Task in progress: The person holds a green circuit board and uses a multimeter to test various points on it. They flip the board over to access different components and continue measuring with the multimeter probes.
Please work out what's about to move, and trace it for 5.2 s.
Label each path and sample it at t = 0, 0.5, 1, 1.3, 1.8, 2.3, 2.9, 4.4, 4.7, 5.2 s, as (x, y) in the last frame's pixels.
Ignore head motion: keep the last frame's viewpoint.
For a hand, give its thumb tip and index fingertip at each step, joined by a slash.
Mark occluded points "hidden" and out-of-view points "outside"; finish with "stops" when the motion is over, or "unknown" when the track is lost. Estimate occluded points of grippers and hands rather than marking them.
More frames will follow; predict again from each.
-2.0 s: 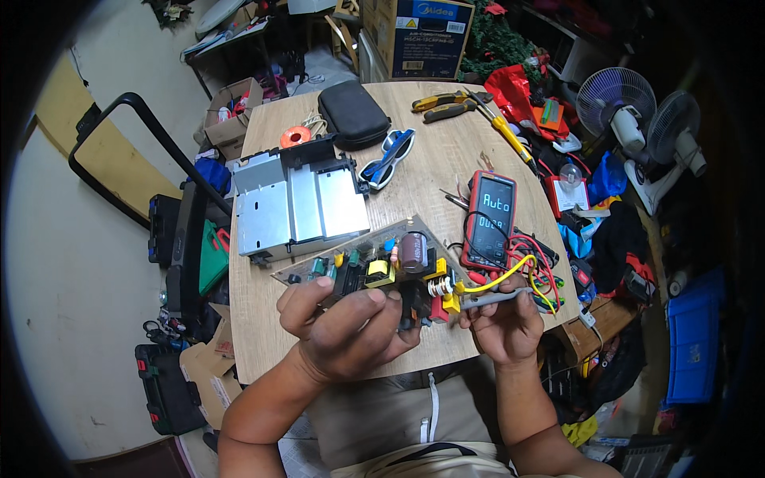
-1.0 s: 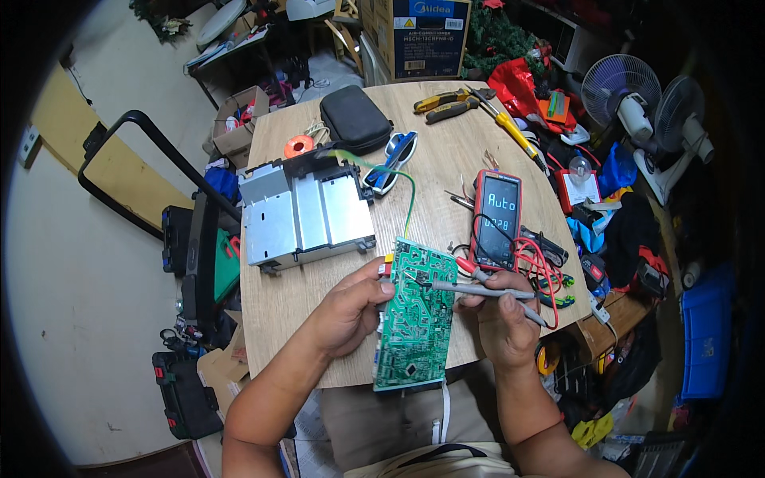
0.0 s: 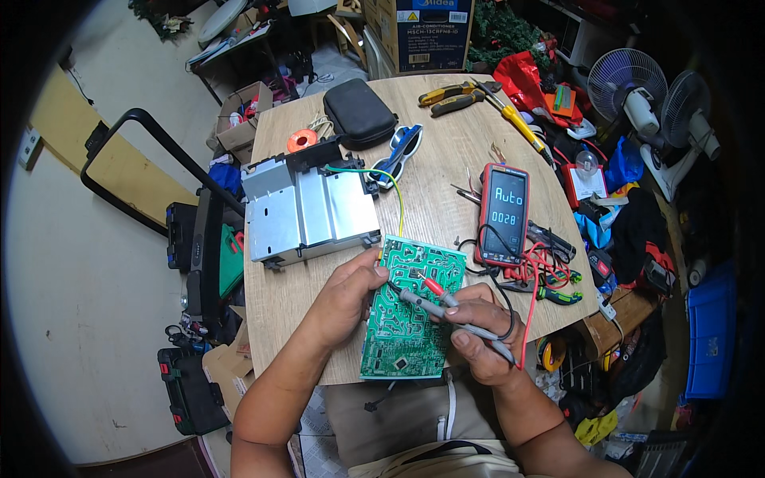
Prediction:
gray multimeter probe with red tip: (466, 317) (468, 312) (488, 298) (471, 295) (471, 295) (469, 299) (476, 299) (464, 296) stops
gray multimeter probe with black tip: (445, 314) (448, 308) (457, 295) (456, 293) (455, 292) (455, 295) (456, 296) (464, 295) stops
left hand: (382, 271)/(404, 261) (384, 273)/(404, 261) (391, 275)/(408, 263) (392, 273)/(409, 263) (395, 272)/(410, 264) (394, 272)/(411, 264) (393, 277)/(412, 264) (399, 293)/(410, 277) stops
right hand: (447, 336)/(446, 312) (451, 331)/(450, 307) (476, 309)/(467, 282) (459, 303)/(450, 283) (457, 305)/(450, 283) (453, 307)/(446, 285) (457, 309)/(453, 285) (450, 308)/(445, 283) stops

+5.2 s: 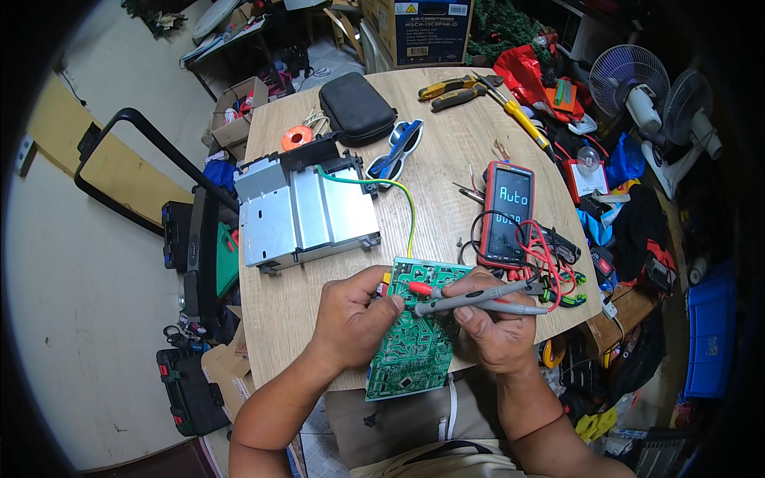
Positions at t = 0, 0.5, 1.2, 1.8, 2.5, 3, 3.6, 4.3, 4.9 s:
gray multimeter probe with red tip: (470, 300) (470, 300) (469, 300) (485, 305) (482, 301) (481, 301) (481, 300) (481, 299) (493, 299)
right hand: (456, 313)/(448, 290) (455, 309)/(446, 290) (455, 309)/(447, 288) (468, 313)/(460, 299) (465, 309)/(457, 295) (466, 308)/(457, 294) (467, 306)/(458, 292) (468, 306)/(458, 292) (474, 304)/(466, 288)

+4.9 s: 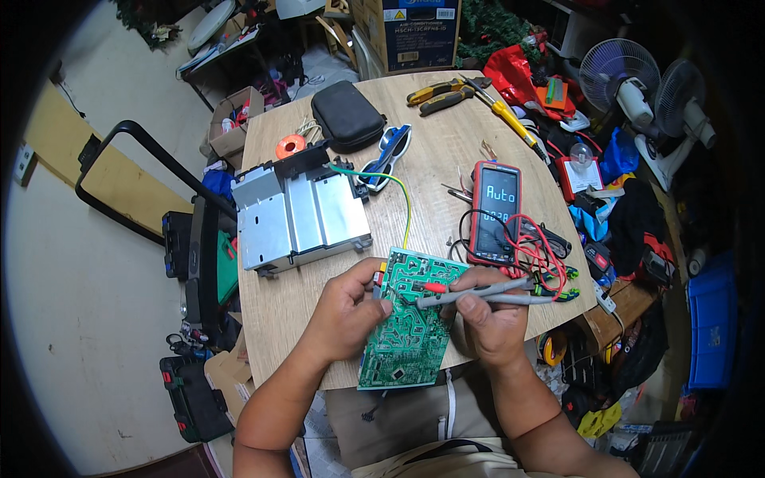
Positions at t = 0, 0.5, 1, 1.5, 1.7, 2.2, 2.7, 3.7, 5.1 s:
green circuit board: (410, 320) (408, 310) (409, 306) (407, 297) (405, 287) (419, 288) (439, 313) (412, 286) (440, 297)
gray multimeter probe with red tip: (482, 295) (502, 300) (494, 303) (494, 302) (494, 306) (492, 309) (506, 307) (494, 315) (508, 321)
gray multimeter probe with black tip: (470, 293) (488, 297) (483, 303) (487, 301) (486, 304) (485, 308) (508, 303) (485, 315) (494, 324)
left hand: (390, 303)/(404, 274) (380, 309)/(392, 253) (370, 301)/(390, 254) (358, 294)/(379, 250) (352, 297)/(371, 243) (363, 318)/(369, 262) (392, 338)/(398, 320) (365, 302)/(359, 236) (399, 326)/(423, 317)
right hand: (463, 300)/(455, 285) (491, 300)/(476, 289) (489, 307)/(470, 294) (498, 308)/(474, 288) (499, 312)/(476, 288) (496, 316)/(475, 295) (509, 315)/(485, 304) (497, 322)/(473, 304) (507, 329)/(480, 313)

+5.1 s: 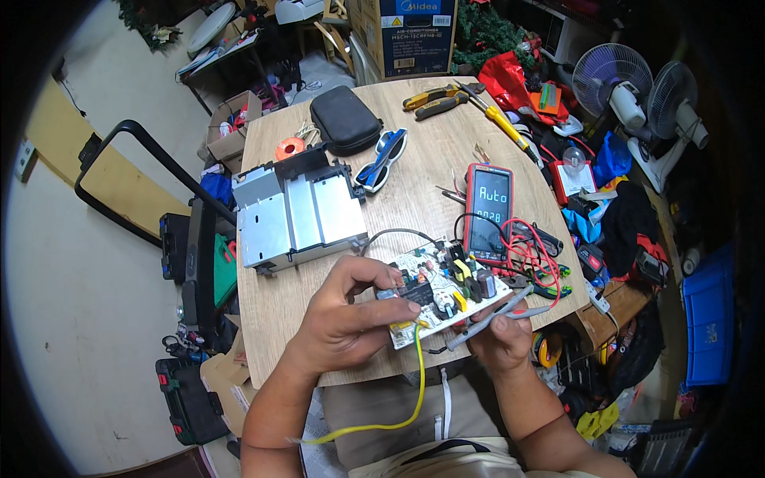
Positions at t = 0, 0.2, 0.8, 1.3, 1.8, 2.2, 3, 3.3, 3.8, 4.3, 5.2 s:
green circuit board: (435, 293) (437, 295) (377, 253) (379, 267) (379, 269) (379, 271) (385, 283) (406, 309) (410, 308) (420, 317) (418, 311)
gray multimeter probe with red tip: (502, 317) (504, 318) (494, 320) (493, 319) (492, 319) (492, 321) (495, 330) (511, 353) (517, 346) (496, 249) (500, 264)
gray multimeter probe with black tip: (488, 319) (489, 320) (487, 322) (490, 319) (488, 321) (488, 321) (493, 331) (508, 357) (514, 351) (485, 243) (489, 267)
left hand: (395, 323)/(418, 311) (400, 325)/(426, 316) (344, 282)/(325, 223) (343, 301)/(336, 225) (342, 298)/(339, 228) (340, 299)/(338, 228) (343, 311)/(349, 234) (358, 330)/(375, 254) (364, 339)/(380, 263) (367, 322)/(394, 270) (376, 332)/(404, 282)
right hand: (501, 324)/(475, 309) (501, 322)/(475, 303) (499, 327)/(475, 322) (502, 324)/(475, 318) (499, 326)/(474, 319) (497, 327)/(473, 320) (503, 339)/(478, 331) (521, 366)/(494, 361) (532, 359)/(503, 354) (478, 260)/(480, 228) (488, 285)/(489, 255)

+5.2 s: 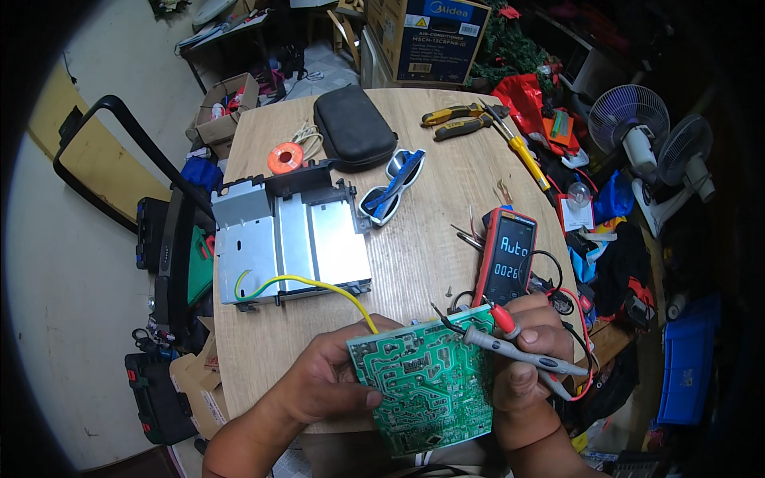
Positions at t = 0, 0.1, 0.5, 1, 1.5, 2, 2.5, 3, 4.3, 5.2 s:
green circuit board: (427, 380) (427, 380) (430, 381) (428, 381) (433, 384) (438, 393) (440, 394) (438, 384) (439, 378) (411, 332)
gray multimeter probe with red tip: (530, 351) (529, 351) (529, 343) (532, 353) (529, 327) (529, 315) (533, 315) (539, 324) (542, 319) (520, 314)
gray multimeter probe with black tip: (518, 353) (517, 353) (520, 344) (524, 357) (520, 325) (519, 308) (523, 308) (531, 321) (535, 313) (510, 304)
left hand: (383, 407)/(410, 340) (383, 408)/(411, 341) (383, 400)/(407, 333) (382, 397)/(409, 334) (382, 405)/(408, 330) (385, 398)/(416, 331) (381, 395)/(418, 334) (388, 396)/(411, 338) (394, 402)/(411, 333) (387, 357)/(382, 286)
right hand: (515, 375)/(517, 337) (515, 375)/(516, 337) (518, 367)/(517, 327) (521, 377)/(523, 339) (522, 344)/(516, 307) (525, 321)/(516, 287) (529, 324)/(521, 288) (538, 338)/(531, 300) (547, 327)/(535, 294) (514, 313)/(499, 287)

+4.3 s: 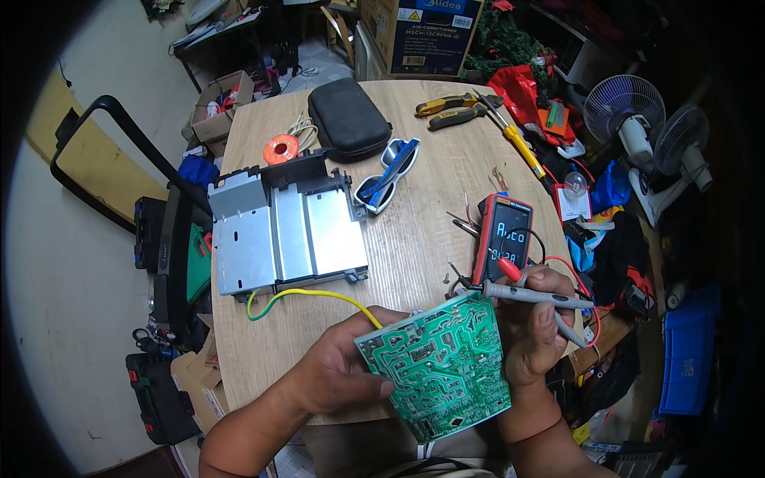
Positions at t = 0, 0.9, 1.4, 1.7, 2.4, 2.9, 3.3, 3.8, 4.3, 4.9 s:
green circuit board: (439, 366) (409, 320) (402, 337) (407, 335) (410, 348) stops
gray multimeter probe with red tip: (540, 302) (518, 298) (501, 284) (474, 324) (456, 337) (453, 334) (455, 341) (452, 350) (441, 346) (438, 346)
gray multimeter probe with black tip: (533, 296) (507, 288) (490, 273) (452, 317) (316, 301) (340, 301) (355, 306) (356, 288) (370, 294) (371, 297)
left hand: (394, 390)/(409, 320) (385, 344)/(379, 274) (370, 387)/(342, 301) (348, 391)/(336, 346) (320, 330)/(321, 320) (319, 362)/(327, 333) (344, 362)/(337, 341) (340, 354)/(340, 348) (353, 358)/(346, 349) (355, 357)/(348, 349)
right hand: (545, 310)/(533, 278) (511, 297)/(496, 272) (488, 278)/(470, 262) (441, 331)/(438, 314) (420, 350)/(411, 330) (423, 349)/(418, 334) (423, 358)/(415, 344) (416, 362)/(412, 350) (405, 360)/(401, 351) (399, 362)/(396, 353)

